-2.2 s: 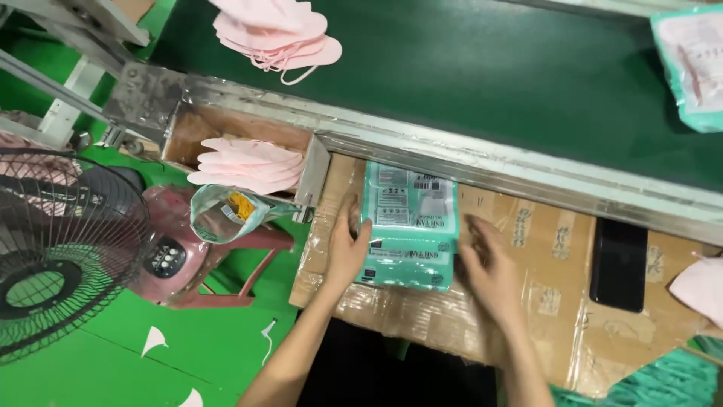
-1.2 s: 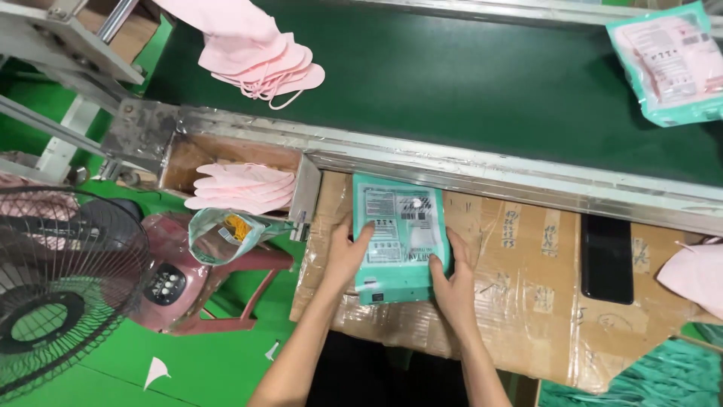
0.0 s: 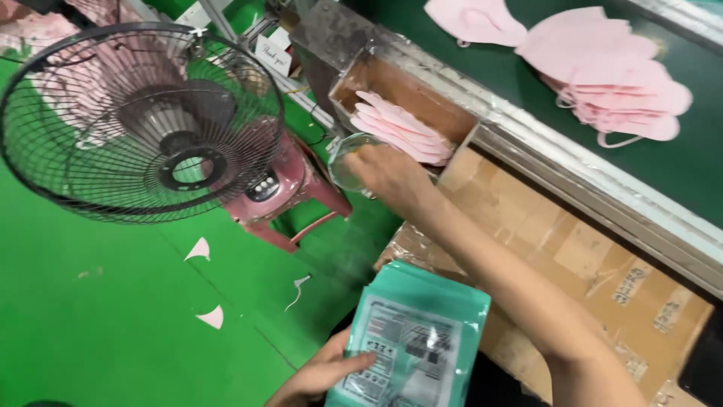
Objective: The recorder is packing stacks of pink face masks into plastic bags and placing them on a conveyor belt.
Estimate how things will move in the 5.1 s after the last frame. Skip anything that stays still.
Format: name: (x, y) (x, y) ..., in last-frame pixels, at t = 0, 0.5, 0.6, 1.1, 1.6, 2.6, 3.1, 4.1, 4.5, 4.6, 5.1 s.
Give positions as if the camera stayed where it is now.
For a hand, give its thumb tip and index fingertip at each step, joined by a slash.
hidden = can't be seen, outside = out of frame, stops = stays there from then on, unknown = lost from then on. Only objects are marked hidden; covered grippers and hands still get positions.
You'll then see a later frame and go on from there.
stack of teal plastic bags: (409, 345) (492, 277) (511, 248) (578, 262) stops
stack of pink face masks: (604, 74) (604, 74) (604, 74) (670, 94) outside outside outside (599, 322) (635, 345) (663, 355) (645, 313)
teal plastic bag: hidden hidden hidden hidden hidden hidden hidden (538, 229) (582, 255) (595, 252) (553, 214)
left hand: (373, 360)/(383, 327) (457, 270)/(459, 239) (477, 246)/(479, 225) (630, 135)/(675, 86) (689, 364)/outside (627, 364)/(658, 311) (616, 377)/(664, 304) (535, 275)/(545, 262) (573, 311)/(598, 302) (592, 336)/(610, 327) (549, 297)/(547, 281)
right hand: (367, 177)/(360, 170) (651, 239)/(632, 236) (628, 278)/(618, 273) (576, 311)/(577, 299) (693, 368)/outside (628, 381)/outside (628, 374)/outside (571, 296)/(579, 283) (569, 311)/(587, 312) (592, 317)/(609, 316) (568, 328)/(562, 319)

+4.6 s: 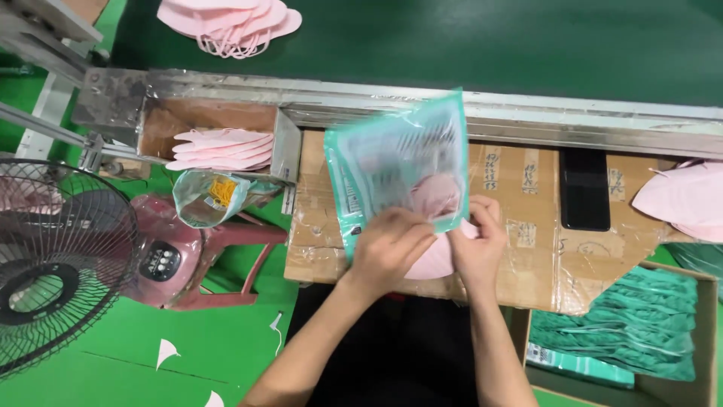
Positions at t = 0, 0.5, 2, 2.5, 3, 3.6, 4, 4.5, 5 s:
stack of teal plastic bags: (345, 198) (345, 198) (345, 198) (345, 198) (345, 198) (345, 198) (371, 193) stops
stack of pink face masks: (433, 226) (418, 201) (431, 272) (412, 268) (439, 265) (466, 262) hidden hidden hidden
teal plastic bag: (401, 167) (370, 154) (438, 263) (405, 262) (416, 270) (471, 255) hidden hidden hidden
left hand: (423, 237)/(423, 223) (403, 222)/(401, 210) (405, 239)/(403, 230) (405, 250)/(401, 243) (425, 262)/(423, 254) (388, 221)/(391, 202) (336, 192)/(315, 165) (334, 194)/(312, 171) (330, 202)/(319, 181)
right hand: (442, 219)/(456, 210) (437, 237)/(431, 233) (488, 236)/(488, 237) (437, 259)/(442, 250) (434, 269)/(439, 256) (508, 260)/(519, 235) (440, 194)/(444, 167) (397, 204)/(418, 173) (418, 190)/(429, 168)

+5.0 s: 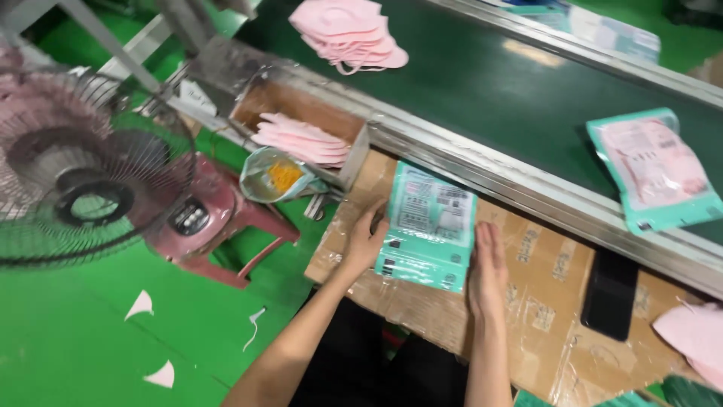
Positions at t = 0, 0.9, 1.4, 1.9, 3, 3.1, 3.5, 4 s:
stack of teal plastic bags: (427, 226) (463, 229) stops
stack of pink face masks: (347, 34) (467, 71) (575, 313) (534, 332) (485, 285) (458, 275) (460, 267) (473, 284)
teal plastic bag: hidden hidden hidden hidden hidden hidden (436, 212) (473, 225)
left hand: (386, 220)/(381, 198) (489, 120)/(501, 61) (585, 313)/(616, 295) (514, 358)/(522, 291) (421, 251)/(430, 244) (426, 256)/(435, 249) (440, 252)/(452, 242) (467, 294)/(469, 281)
right hand: (475, 239)/(485, 222) (507, 255)/(496, 230) (562, 313)/(592, 289) (520, 347)/(584, 313) (511, 290)/(510, 276) (489, 276)/(485, 263) (483, 267)/(487, 258) (493, 283)/(503, 280)

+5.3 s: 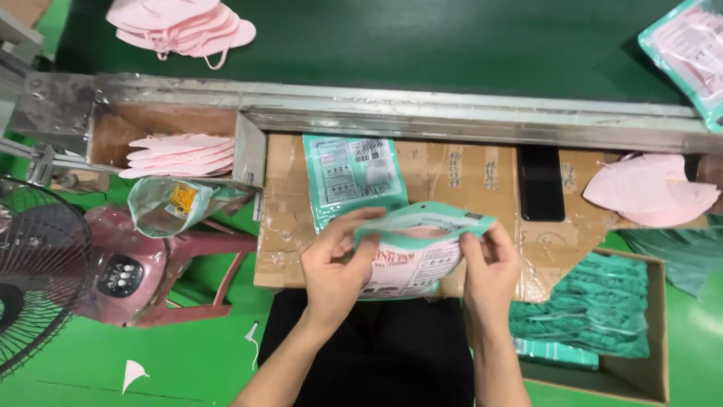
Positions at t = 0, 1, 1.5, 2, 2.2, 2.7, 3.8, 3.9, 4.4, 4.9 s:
stack of pink face masks: (412, 251) (537, 200) hidden hidden hidden hidden hidden hidden hidden hidden
teal plastic bag: (416, 251) (550, 187) hidden hidden hidden hidden hidden hidden hidden hidden
stack of pink face masks: (181, 26) (181, 26) (450, 115) (473, 235) (474, 247) (477, 233) (435, 236) (438, 242) (423, 205) (438, 244)
teal plastic bag: hidden hidden hidden hidden hidden hidden (411, 172) (424, 182) (408, 198) (423, 245)
left hand: (370, 233)/(374, 222) (390, 120)/(363, 69) (470, 151)/(482, 125) (457, 275)/(440, 195) (462, 279)/(449, 203) (415, 239)/(415, 216) (409, 244)/(400, 227) (389, 235)/(373, 211) (419, 255)/(418, 246) (412, 249)/(416, 232)
right hand: (466, 236)/(474, 217) (586, 208)/(579, 178) (517, 206)/(545, 166) (472, 257)/(518, 205) (456, 262)/(505, 210) (494, 239)/(499, 219) (440, 229)/(445, 219) (437, 233)/(444, 219) (428, 242)/(421, 231) (461, 252)/(484, 231)

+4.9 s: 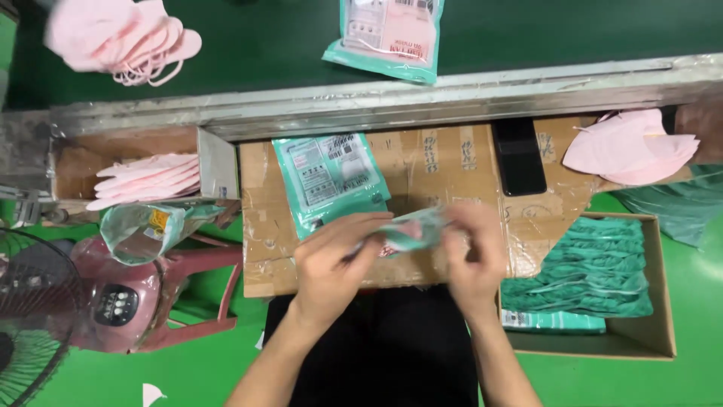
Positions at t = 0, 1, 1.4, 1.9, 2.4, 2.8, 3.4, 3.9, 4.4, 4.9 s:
stack of pink face masks: (401, 234) (416, 269) outside hidden hidden hidden hidden hidden hidden hidden
teal plastic bag: (398, 233) (419, 257) outside hidden hidden hidden hidden hidden hidden hidden
single pink face mask: hidden hidden hidden hidden (626, 137) (572, 142) (574, 144) (574, 144) (574, 144) (573, 134)
left hand: (384, 239)/(386, 222) (403, 248)/(401, 243) (385, 232)/(385, 205) (429, 269)/(433, 248) (433, 280)/(436, 258) (435, 285)/(439, 264) (436, 297)/(442, 275) (438, 298)/(444, 277) (430, 296)/(436, 277) (429, 299)/(435, 278)
right hand: (440, 235)/(461, 211) (437, 235)/(437, 237) (641, 147)/(646, 122) (500, 175)/(538, 149) (567, 175)/(603, 136) (579, 173)/(564, 147) (615, 158)/(615, 144) (517, 177)/(532, 142) (486, 178)/(528, 152) (546, 162)/(575, 134)

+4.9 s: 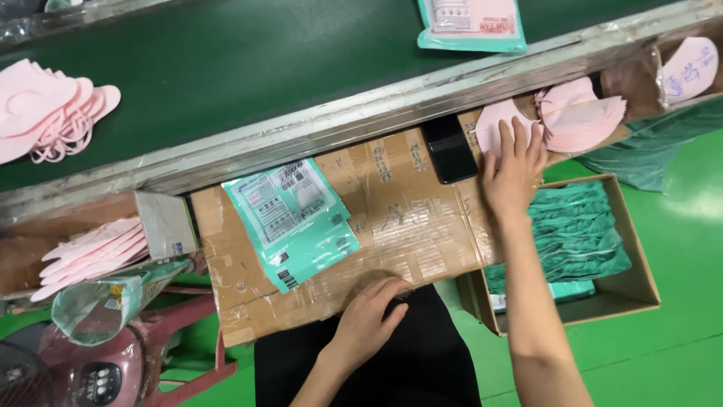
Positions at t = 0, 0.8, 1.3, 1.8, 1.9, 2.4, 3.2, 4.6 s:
stack of pink face masks: (54, 110) (54, 110) (54, 110) (213, 43) (244, 50) (401, 246) (411, 253) (330, 255)
left hand: (406, 310)/(408, 288) (413, 318)/(416, 294) (356, 240)/(353, 215) (263, 56)/(257, 34) (287, 56)/(286, 44) (405, 275)/(364, 201) (416, 267)/(384, 209) (321, 253)/(319, 241)
right hand: (487, 157)/(505, 127) (481, 162)/(490, 137) (453, 174)/(472, 146) (421, 215)/(416, 195) (425, 202)/(421, 173) (412, 259)/(412, 199) (407, 263)/(431, 196) (353, 231)/(357, 217)

